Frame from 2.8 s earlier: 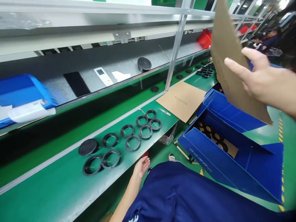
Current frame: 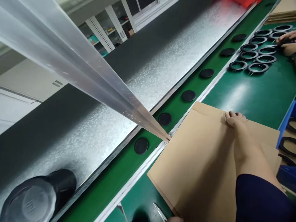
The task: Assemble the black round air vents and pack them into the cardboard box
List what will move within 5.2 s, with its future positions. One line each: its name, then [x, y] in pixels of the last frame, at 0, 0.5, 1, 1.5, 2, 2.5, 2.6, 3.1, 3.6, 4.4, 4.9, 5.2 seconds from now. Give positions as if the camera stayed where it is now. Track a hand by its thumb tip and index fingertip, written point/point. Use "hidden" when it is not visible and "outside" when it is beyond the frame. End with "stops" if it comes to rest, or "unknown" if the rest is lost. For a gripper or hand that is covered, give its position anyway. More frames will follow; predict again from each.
black round vent cover: [141, 146] [141, 146] [141, 146] [108, 216] outside outside outside outside outside stops
black round vent cover: [165, 118] [165, 118] [165, 118] [165, 118] [165, 118] [165, 118] [165, 118] [165, 118] [165, 118] [165, 118] [162, 132] [117, 210]
left hand: [176, 200]/[179, 201] [187, 213]/[180, 201] outside outside outside outside outside outside outside outside outside outside

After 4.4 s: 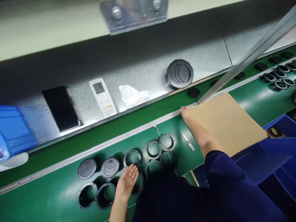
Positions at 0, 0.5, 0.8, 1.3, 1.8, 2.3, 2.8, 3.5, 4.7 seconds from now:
black round vent cover: [110, 166] [110, 166] [110, 166] [110, 166] [110, 166] [110, 166] [110, 166] [110, 166] outside
black round vent cover: [193, 92] [191, 96] [151, 125] [131, 176] [123, 190] [123, 189] [122, 190] [138, 155] [104, 210]
black vent ring: [111, 171] [111, 171] [111, 171] [111, 171] [111, 171] [111, 171] [111, 171] [111, 171] outside
black vent ring: [132, 159] [132, 159] [132, 159] [132, 159] [132, 159] [132, 159] [132, 159] [132, 159] outside
left hand: [129, 169]/[131, 165] [140, 163]/[141, 161] [144, 154]/[137, 147] [102, 189]/[117, 178] [88, 208]/[103, 199] [87, 210]/[108, 197] [93, 201]/[111, 194] [103, 200]/[116, 192] outside
right hand: [178, 104]/[177, 106] [188, 92]/[190, 94] [157, 128]/[159, 128] [119, 194]/[118, 187] outside [106, 217]/[108, 206] [110, 203]/[108, 196] [130, 171]/[131, 152] outside/[83, 217]

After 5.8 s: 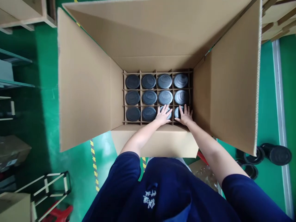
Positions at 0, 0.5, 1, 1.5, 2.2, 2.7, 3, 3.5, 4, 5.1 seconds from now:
plain cardboard sheet: outside outside outside outside outside outside outside outside hidden [161, 111]
black round vent cover: [165, 113] [165, 114] [162, 107] [162, 107] hidden hidden hidden hidden hidden hidden
left hand: [169, 121]/[171, 109] [169, 120]/[173, 113] [172, 118]/[176, 111] [186, 117]/[183, 111] outside/[238, 208] outside/[234, 212] outside outside unknown
right hand: [175, 118]/[180, 106] [177, 115]/[181, 105] [177, 131]/[175, 125] [205, 162]/[205, 156] unknown

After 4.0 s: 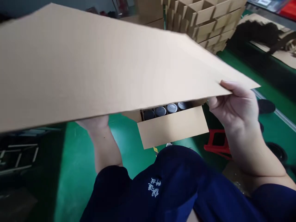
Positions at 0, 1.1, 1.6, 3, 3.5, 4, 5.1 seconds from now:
plain cardboard sheet: [116, 71] [167, 90] [162, 95] [146, 93] stops
cardboard grid divider: hidden hidden hidden [112, 6] [147, 87] [161, 98] [165, 96]
left hand: [70, 93]/[93, 83] [155, 103]/[155, 103] [169, 108]/[166, 104] outside [109, 62]/[118, 64] unknown
right hand: [219, 81]/[224, 75] [177, 102]/[177, 102] [184, 89]/[183, 96] [186, 78]/[177, 76] [183, 94]/[182, 96] [187, 93]/[188, 96] unknown

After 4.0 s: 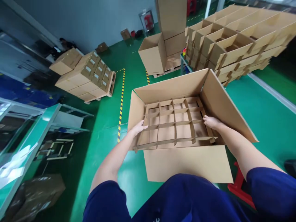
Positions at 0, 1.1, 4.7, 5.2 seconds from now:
cardboard grid divider: [175, 123] [177, 126] hidden [277, 175]

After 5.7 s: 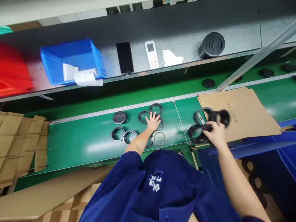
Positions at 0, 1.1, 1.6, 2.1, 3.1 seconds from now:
black round vent cover: [209, 83] [209, 83] [209, 83] [191, 85] [166, 117]
bunch of black vent rings: [208, 125] [173, 115] stops
black vent ring: [156, 110] [151, 108] stops
black vent ring: [158, 124] [152, 120] stops
left hand: [160, 121]/[160, 116] [156, 132]/[160, 126] [159, 131]/[159, 126] [170, 117]/[167, 115] [156, 109]/[167, 108]
right hand: [199, 129]/[199, 122] [201, 128]/[200, 127] [208, 86]/[209, 87] [191, 88]/[191, 87] [173, 108]/[166, 113]

